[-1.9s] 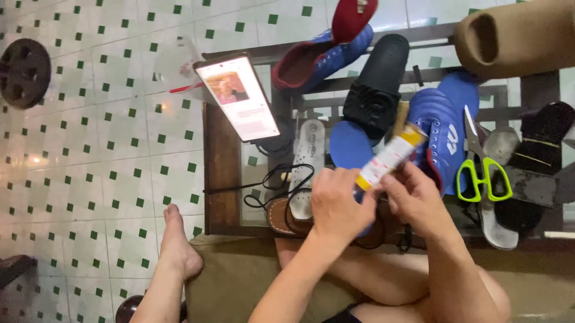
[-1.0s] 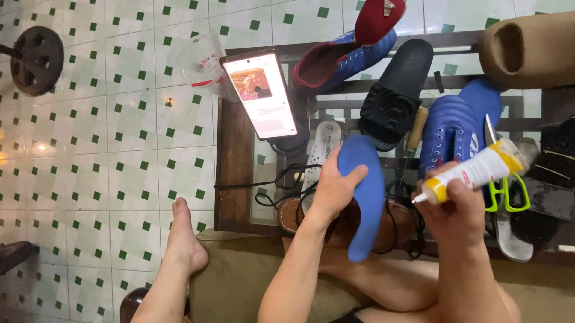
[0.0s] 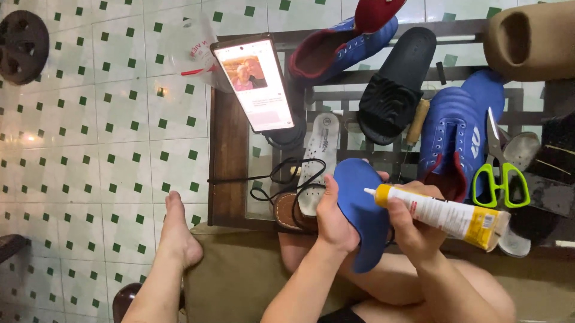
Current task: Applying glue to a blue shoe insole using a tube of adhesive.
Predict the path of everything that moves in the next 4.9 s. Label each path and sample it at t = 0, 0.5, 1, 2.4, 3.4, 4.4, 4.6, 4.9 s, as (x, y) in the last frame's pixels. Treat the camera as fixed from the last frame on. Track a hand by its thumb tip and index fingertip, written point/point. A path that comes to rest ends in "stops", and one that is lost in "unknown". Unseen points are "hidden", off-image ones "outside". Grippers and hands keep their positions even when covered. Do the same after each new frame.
yellow and white glue tube: (440, 215) (436, 224) (435, 227) (466, 208) (439, 223) (431, 222) stops
blue shoe insole: (365, 214) (370, 218) (375, 221) (359, 206) (379, 209) stops
left hand: (327, 172)/(367, 159) (332, 194)/(366, 166) (344, 199)/(377, 173) (328, 179)/(341, 200) (371, 193)/(374, 174) (373, 193)/(372, 179) stops
right hand: (392, 198)/(403, 193) (390, 203)/(402, 190) (401, 200)/(405, 192) (429, 209)/(422, 200) (392, 208)/(399, 192) (385, 203)/(393, 191) (384, 201)/(392, 193) (385, 197)/(388, 194)

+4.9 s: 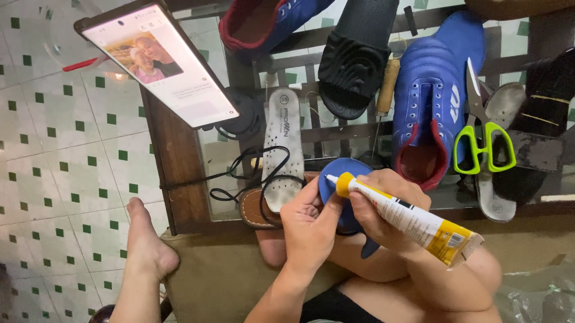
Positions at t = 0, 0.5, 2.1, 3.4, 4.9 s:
yellow and white glue tube: (406, 218) (471, 212) (451, 275) (410, 213) (397, 217)
blue shoe insole: (347, 206) (364, 204) (365, 203) (348, 204) (345, 201)
right hand: (355, 192)/(360, 187) (400, 193)/(401, 177) (409, 222)/(406, 221) (352, 199)/(367, 171) (347, 190)/(368, 174)

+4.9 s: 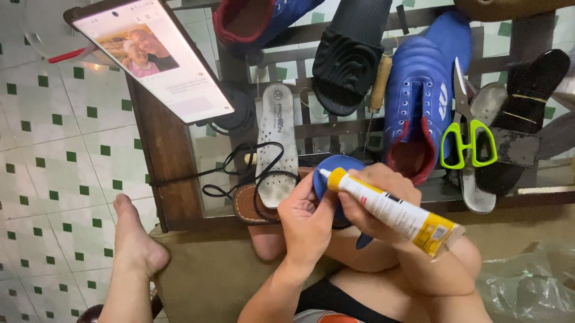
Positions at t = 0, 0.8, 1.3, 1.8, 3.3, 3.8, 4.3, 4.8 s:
yellow and white glue tube: (391, 211) (408, 209) (410, 209) (400, 219) (440, 188) (425, 200) (419, 208) (418, 205)
blue shoe insole: (340, 196) (344, 195) (345, 196) (342, 195) (344, 224) (343, 224) (344, 228) (339, 228)
left hand: (336, 185)/(332, 167) (336, 186)/(331, 166) (339, 186)/(334, 165) (341, 189)/(335, 168) (347, 219)/(331, 163) (346, 222)/(331, 165) (353, 225)/(334, 163) (348, 223)/(333, 159)
right hand: (343, 186)/(364, 169) (355, 182)/(363, 172) (357, 182)/(364, 175) (351, 192)/(361, 178) (382, 174)/(390, 164) (368, 179)/(375, 166) (366, 186)/(372, 175) (362, 182)/(367, 175)

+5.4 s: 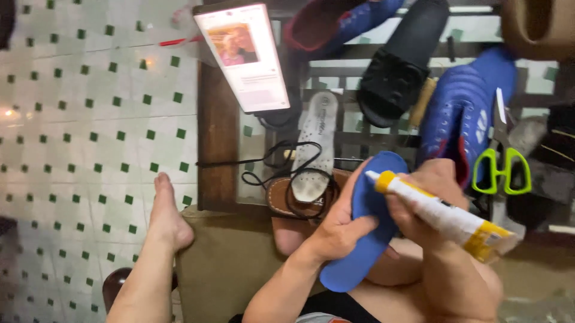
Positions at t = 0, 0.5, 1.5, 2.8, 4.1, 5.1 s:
yellow and white glue tube: (442, 215) (463, 212) (461, 210) (442, 221) (434, 218) (428, 217)
left hand: (374, 218)/(370, 160) (380, 217)/(370, 162) (385, 219)/(375, 164) (379, 218)/(376, 168) (379, 217)/(377, 170) (381, 217)/(381, 179)
right hand: (388, 191)/(397, 186) (411, 184)/(417, 175) (407, 180)/(410, 174) (390, 197)/(391, 194) (377, 200)/(388, 187) (382, 194)/(392, 199)

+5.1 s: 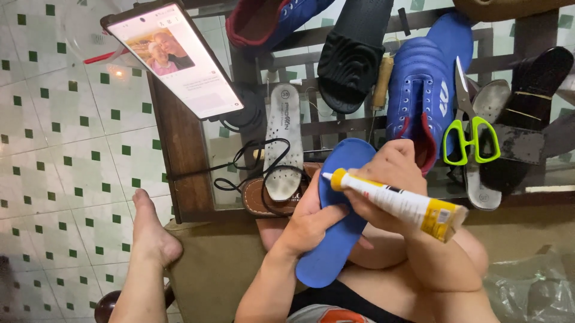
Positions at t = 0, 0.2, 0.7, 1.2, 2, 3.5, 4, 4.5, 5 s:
yellow and white glue tube: (395, 200) (397, 192) (400, 190) (396, 198) (406, 189) (401, 193) (405, 190) (407, 193) (401, 195)
blue shoe insole: (339, 213) (339, 207) (335, 207) (334, 207) (335, 207) (335, 204) stops
left hand: (349, 207)/(347, 167) (347, 222)/(346, 167) (318, 190)/(356, 182) (322, 198)/(353, 180) (323, 196)/(352, 168) (321, 190)/(345, 161) (323, 193)/(349, 166) (321, 201)/(348, 164) (319, 201)/(346, 162)
right hand: (347, 184)/(359, 187) (340, 181)/(349, 176) (347, 174)/(353, 179) (346, 181)/(351, 178) (354, 174)/(358, 173) (350, 179)/(356, 182) (353, 174)/(357, 173) (355, 180)/(358, 180) (349, 185)/(350, 185)

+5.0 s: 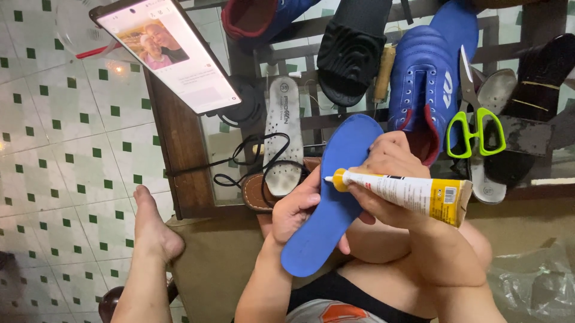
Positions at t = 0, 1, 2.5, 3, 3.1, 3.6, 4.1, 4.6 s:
yellow and white glue tube: (402, 191) (399, 191) (399, 190) (399, 190) (394, 193) (382, 200) stops
blue shoe insole: (335, 197) (334, 197) (335, 191) (337, 189) (334, 185) (321, 175) stops
left hand: (318, 197)/(347, 157) (318, 200)/(343, 154) (321, 202)/(337, 151) (321, 200)/(338, 153) (317, 195)/(330, 148) (306, 178)/(306, 140) (306, 178)/(303, 142) (310, 177)/(308, 140)
right hand: (349, 181)/(350, 181) (346, 188)/(350, 179) (346, 185)/(351, 176) (348, 185)/(351, 172) (344, 190)/(346, 171) (335, 206)/(330, 180) (332, 202)/(327, 185) (334, 191)/(332, 182)

